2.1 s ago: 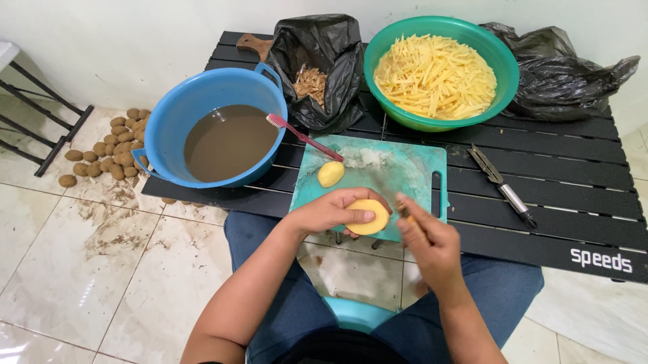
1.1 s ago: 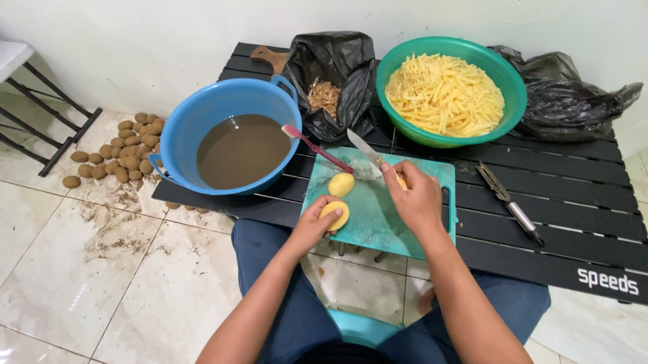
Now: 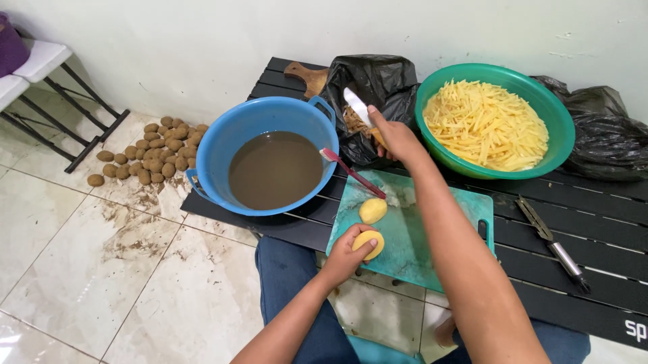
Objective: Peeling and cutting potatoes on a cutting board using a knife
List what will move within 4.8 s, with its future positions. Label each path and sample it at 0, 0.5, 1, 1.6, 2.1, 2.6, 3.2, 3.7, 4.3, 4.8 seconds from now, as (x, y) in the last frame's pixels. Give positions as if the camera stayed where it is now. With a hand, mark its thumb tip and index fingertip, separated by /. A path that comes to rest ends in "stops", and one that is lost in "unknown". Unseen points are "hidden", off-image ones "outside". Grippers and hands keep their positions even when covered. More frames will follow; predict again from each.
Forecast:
peeled potato half: (369, 245) (288, 144) (290, 170) (294, 186) (283, 125) (279, 144) (419, 201) (425, 231) (434, 233) (436, 233)
orange-handled knife: (368, 120) (412, 185) (443, 203) (458, 215) (460, 227) (466, 230) (475, 237) (462, 242) (457, 246) (463, 241)
left hand: (376, 241)/(377, 230) (295, 153)/(290, 139) (291, 182)/(289, 163) (294, 200)/(292, 178) (287, 140)/(283, 123) (284, 159)/(275, 139) (426, 212)/(422, 188) (422, 249)/(430, 215) (446, 252)/(436, 215) (438, 250)/(437, 221)
right hand: (367, 111)/(372, 146) (416, 208)/(417, 205) (442, 226)/(443, 223) (453, 237)/(455, 232) (458, 249)/(457, 241) (463, 253)/(462, 246) (478, 253)/(479, 243) (463, 262)/(469, 254) (461, 264)/(460, 248) (468, 261)/(464, 246)

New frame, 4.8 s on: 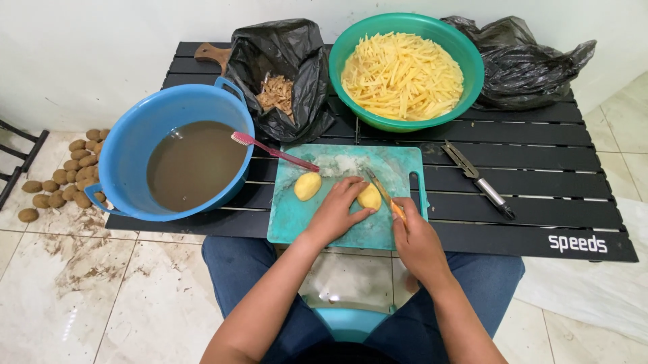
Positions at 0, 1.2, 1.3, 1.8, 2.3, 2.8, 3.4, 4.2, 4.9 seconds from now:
orange-handled knife: (389, 200) (395, 224) (399, 230) (391, 203) (384, 195) (392, 219) (407, 230) (397, 223) (385, 208)
right hand: (395, 219)/(391, 205) (401, 243)/(395, 231) (408, 250)/(403, 245) (399, 217)/(392, 205) (389, 204)/(381, 196) (400, 234)/(393, 218) (418, 250)/(406, 233) (404, 240)/(398, 225) (391, 225)/(386, 210)

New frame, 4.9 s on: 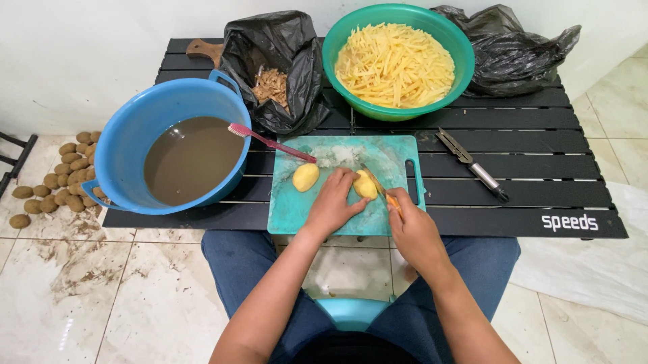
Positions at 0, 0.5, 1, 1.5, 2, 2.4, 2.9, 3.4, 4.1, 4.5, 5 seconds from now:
orange-handled knife: (385, 193) (382, 193) (381, 191) (410, 229) (383, 189) (375, 186) (387, 200) (408, 204) (377, 187) (380, 187) (372, 182)
right hand: (391, 209)/(386, 195) (386, 206)/(380, 196) (388, 206)/(383, 196) (421, 245)/(417, 237) (388, 202)/(381, 190) (381, 197)/(374, 187) (396, 215)/(391, 207) (419, 223)/(412, 210) (384, 202)/(378, 192) (385, 200)/(381, 190) (379, 197)/(375, 187)

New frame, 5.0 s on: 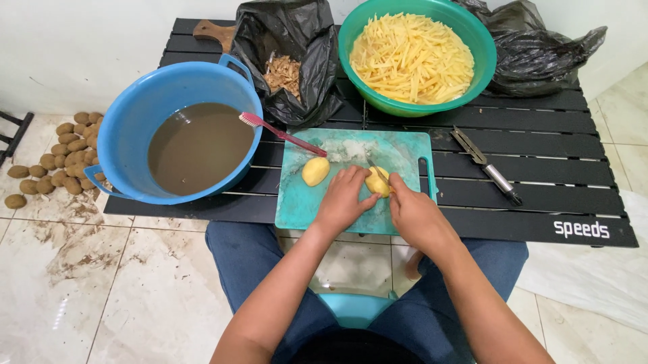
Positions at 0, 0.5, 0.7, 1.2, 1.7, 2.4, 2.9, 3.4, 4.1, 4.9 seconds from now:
orange-handled knife: (386, 181) (394, 198) (395, 202) (409, 227) (400, 207) (400, 202) (399, 196) (408, 197) (393, 198) (383, 186)
right hand: (393, 197)/(388, 186) (402, 215)/(395, 200) (403, 221)/(399, 198) (417, 246)/(417, 242) (405, 226)/(402, 214) (408, 223)/(403, 209) (405, 213)/(400, 201) (414, 220)/(407, 201) (399, 216)/(391, 198) (388, 206)/(383, 187)

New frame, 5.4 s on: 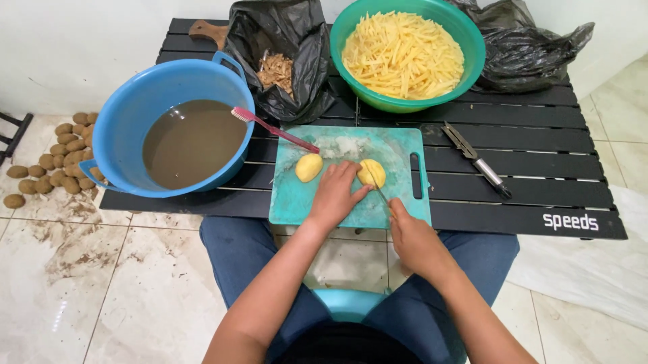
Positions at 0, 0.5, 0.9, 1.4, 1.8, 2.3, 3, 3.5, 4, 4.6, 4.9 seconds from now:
orange-handled knife: (385, 198) (393, 205) (392, 194) (387, 200) (406, 222) (385, 190) (379, 187) (379, 186) (376, 184) (401, 217) (398, 191)
left hand: (370, 189)/(360, 170) (368, 188)/(359, 169) (368, 187)/(359, 168) (369, 187)/(360, 168) (368, 186)/(359, 168) (367, 184)/(359, 167) (352, 177)/(362, 155) (353, 181)/(366, 158) (367, 189)/(363, 162) (369, 186)/(360, 172) (364, 184)/(359, 172)
right hand: (392, 221)/(387, 207) (401, 223)/(398, 210) (398, 212)/(393, 195) (396, 223)/(389, 208) (413, 240)/(410, 235) (391, 206)/(386, 194) (383, 204)/(379, 192) (384, 202)/(380, 189) (381, 203)/(379, 185) (409, 237)/(406, 226) (408, 209)/(401, 196)

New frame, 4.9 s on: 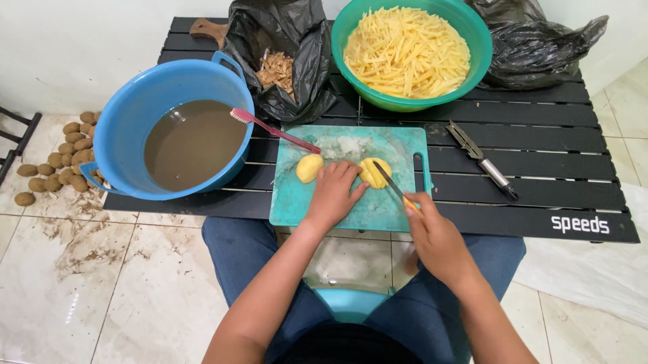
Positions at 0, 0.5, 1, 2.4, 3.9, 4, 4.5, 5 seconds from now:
orange-handled knife: (400, 194) (380, 190) (378, 190) (378, 188) (382, 197) (381, 197) (391, 216) (398, 208)
left hand: (366, 185)/(360, 173) (367, 186)/(360, 172) (366, 185)/(360, 172) (348, 189)/(370, 165) (377, 205)/(367, 177) stops
right hand: (409, 213)/(403, 199) (385, 205)/(381, 194) (383, 205)/(379, 190) (382, 211)/(381, 188) (383, 213)/(381, 200) (385, 218)/(383, 204) (395, 239)/(394, 224) (408, 226)/(405, 211)

